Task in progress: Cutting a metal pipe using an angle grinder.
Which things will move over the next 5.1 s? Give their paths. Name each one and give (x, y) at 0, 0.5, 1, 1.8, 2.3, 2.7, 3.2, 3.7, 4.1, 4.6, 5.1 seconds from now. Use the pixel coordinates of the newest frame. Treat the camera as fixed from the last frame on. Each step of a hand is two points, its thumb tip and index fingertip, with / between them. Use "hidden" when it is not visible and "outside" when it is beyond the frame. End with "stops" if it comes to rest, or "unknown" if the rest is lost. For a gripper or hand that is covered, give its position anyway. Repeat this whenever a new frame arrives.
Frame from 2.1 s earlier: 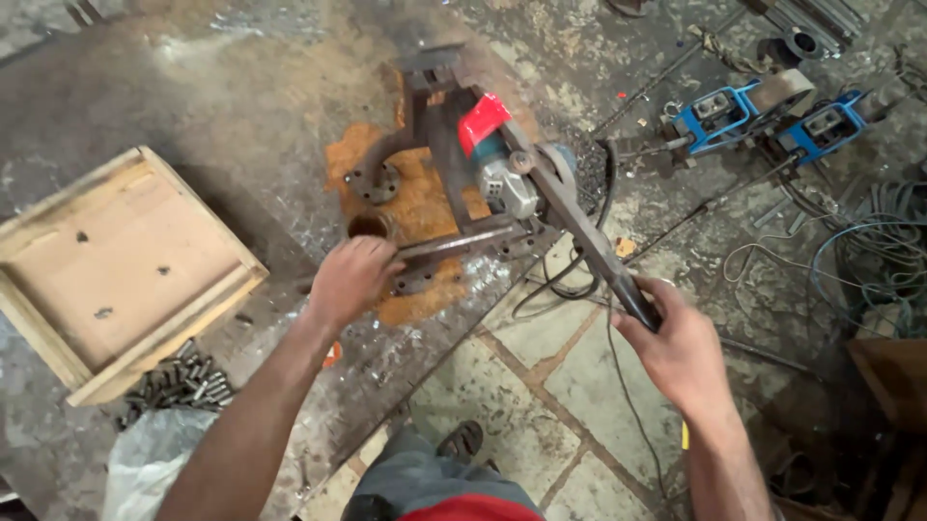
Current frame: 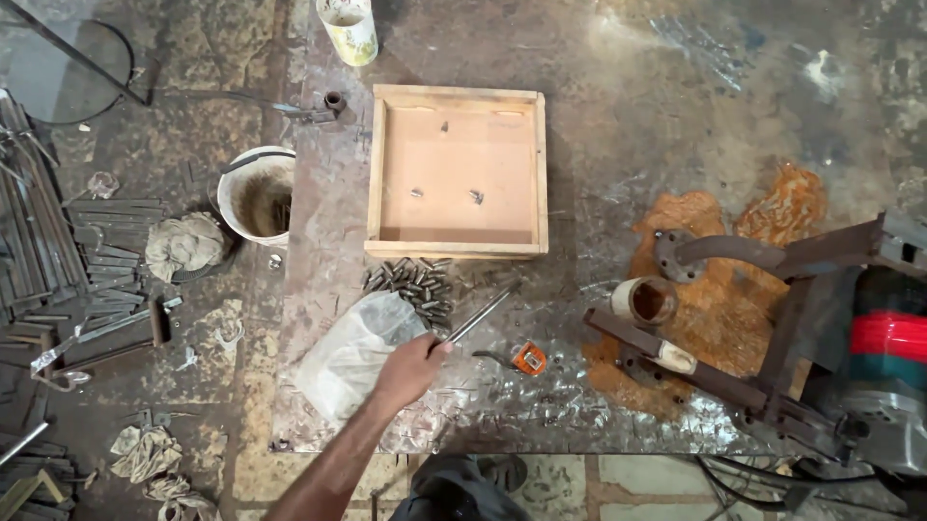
metal pipe: (466, 326) (454, 313) (498, 327) (538, 432) (638, 398) (668, 418) (659, 413) (648, 415) (657, 418) (668, 429) (688, 438)
angle grinder with red tape and lever handle: (886, 388) (886, 388) (895, 411) (910, 452) (895, 449) (879, 437) (887, 427) (885, 426) (908, 425) (907, 434) (906, 437)
left hand: (447, 346)/(436, 355) (442, 338)/(444, 353) (471, 364)/(467, 384) (521, 477)/(513, 472) (604, 430)/(599, 408) (633, 432)/(624, 418) (622, 435)/(614, 398) (603, 444)/(599, 396) (595, 441)/(591, 395) (614, 444)/(614, 396) (647, 465)/(649, 416)

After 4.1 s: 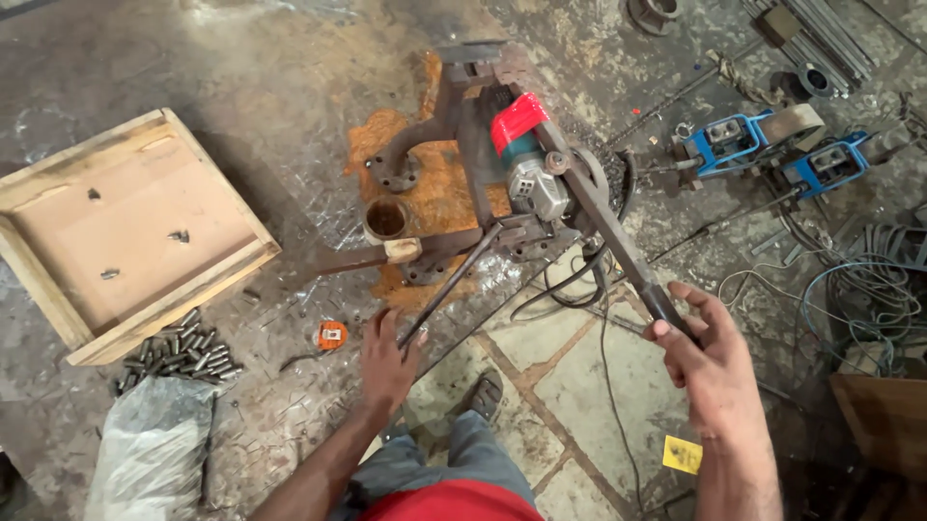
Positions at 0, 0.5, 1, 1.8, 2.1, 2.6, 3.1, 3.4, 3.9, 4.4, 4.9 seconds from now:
metal pipe: (449, 285) (452, 286) (463, 281) (460, 285) (459, 286) (459, 286) (449, 287) (455, 285) (472, 301) (506, 302) (494, 303)
left hand: (423, 336)/(397, 307) (427, 327)/(404, 295) (450, 321)/(431, 288) (445, 322)/(427, 296) (436, 323)/(422, 296) (420, 329)/(405, 308) (419, 344)/(408, 330) (442, 330)/(427, 311) (466, 325)/(459, 329) (512, 309)/(503, 316) (498, 312)/(489, 312)
right hand: (658, 329)/(673, 290) (662, 330)/(676, 292) (656, 341)/(669, 301) (661, 342)/(674, 305) (660, 341)/(673, 305) (646, 344)/(660, 308) (651, 337)/(665, 300) (654, 336)/(670, 299) (648, 328)/(661, 287) (654, 323)/(667, 284) (658, 320)/(672, 283)

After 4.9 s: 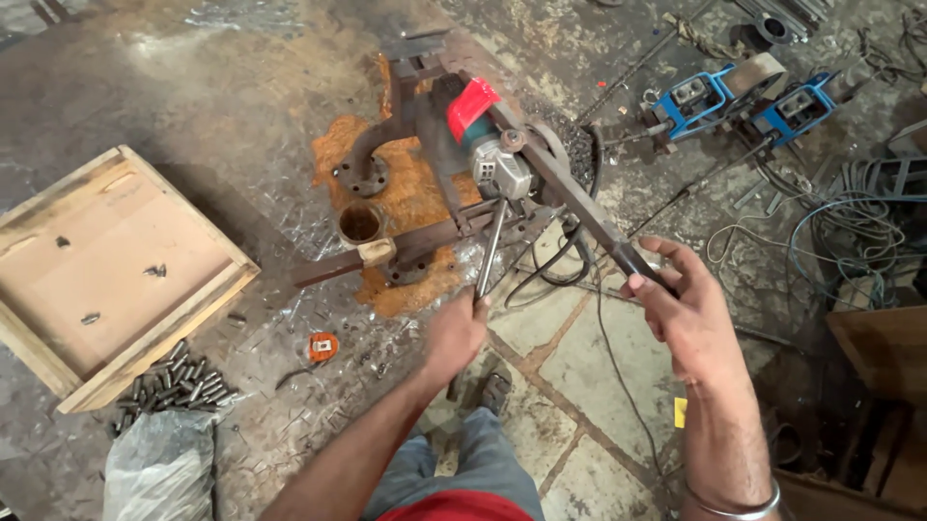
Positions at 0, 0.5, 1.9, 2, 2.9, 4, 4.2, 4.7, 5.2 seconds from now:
metal pipe: (479, 292) (444, 334) (372, 284) (372, 284) (368, 301) (368, 301) (368, 301) (367, 308) (357, 311)
angle grinder with red tape and lever handle: (503, 151) (504, 151) (481, 160) (480, 160) (489, 159) (490, 172) (485, 171) (496, 174) (505, 178)
left hand: (485, 300)/(478, 302) (449, 342)/(445, 350) (385, 310)/(370, 308) (386, 308)/(373, 306) (359, 328)/(334, 311) (348, 354)/(346, 345) (407, 343)/(400, 330) (377, 341)/(357, 332) (377, 341)/(341, 336)
right hand: (633, 283)/(643, 246) (629, 286)/(638, 247) (639, 290)/(648, 257) (637, 291)/(647, 257) (622, 304)/(631, 267) (608, 310)/(615, 276) (602, 314)/(611, 277) (608, 320)/(617, 279) (601, 321)/(606, 267)

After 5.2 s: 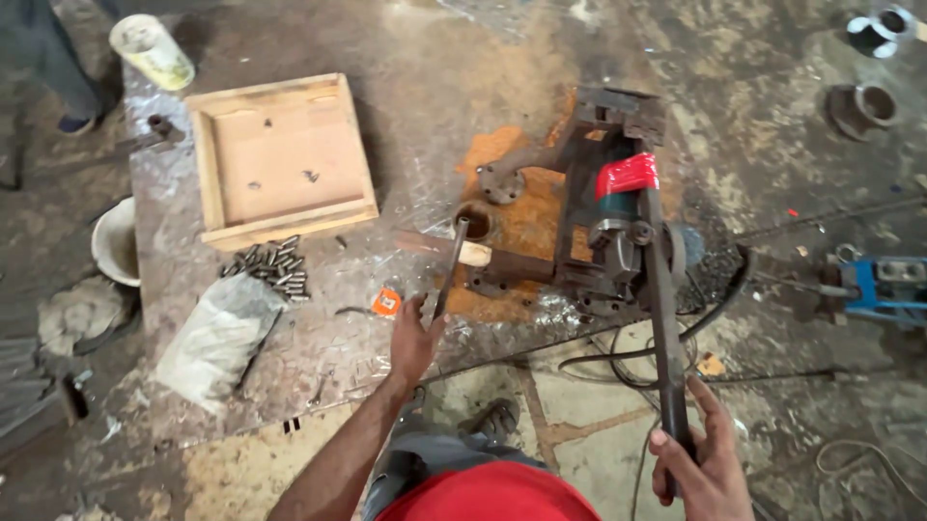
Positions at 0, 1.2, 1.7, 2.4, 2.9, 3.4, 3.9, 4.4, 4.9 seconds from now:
metal pipe: (445, 282) (513, 279) (513, 279) (513, 279) (513, 279) (513, 279) (511, 277) (520, 275) (515, 270)
angle grinder with red tape and lever handle: (632, 234) (731, 219) (731, 219) (701, 228) (717, 225) (713, 224) (703, 219) (706, 218) (708, 212)
bunch of short metal pieces: (272, 266) (356, 252) (398, 276) (405, 277) (438, 278) stops
left hand: (445, 318)/(421, 296) (382, 254)/(363, 251) (425, 277)/(414, 270) (441, 289)/(432, 273) (427, 274)/(431, 265) (423, 267)/(421, 265) (534, 198)/(531, 185) (546, 212)/(540, 191) (535, 250)/(509, 217)

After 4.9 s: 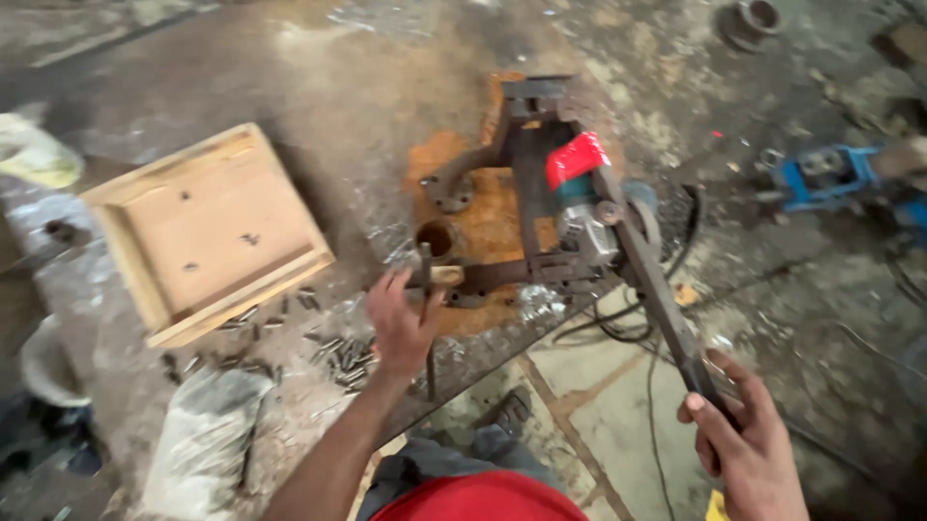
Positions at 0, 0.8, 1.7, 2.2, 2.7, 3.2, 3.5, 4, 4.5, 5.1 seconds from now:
metal pipe: (429, 321) (502, 305) (507, 266) (509, 264) (507, 252) stops
angle grinder with red tape and lever handle: (592, 214) (592, 217) (587, 212) (583, 218) (578, 205) stops
left hand: (442, 295)/(404, 270) (452, 328)/(445, 318) (480, 276)/(480, 261) (486, 274)/(484, 262) (486, 262)/(472, 254) (483, 260)/(475, 251) (490, 256)/(479, 248) stops
right hand: (693, 402)/(711, 360) (723, 384)/(734, 343) (706, 380)/(718, 341) (666, 392)/(681, 357) (645, 372)/(661, 343) (634, 371)/(649, 340) (644, 388)/(659, 354) (642, 392)/(659, 367) (642, 379)/(658, 378) (627, 359)/(656, 360)

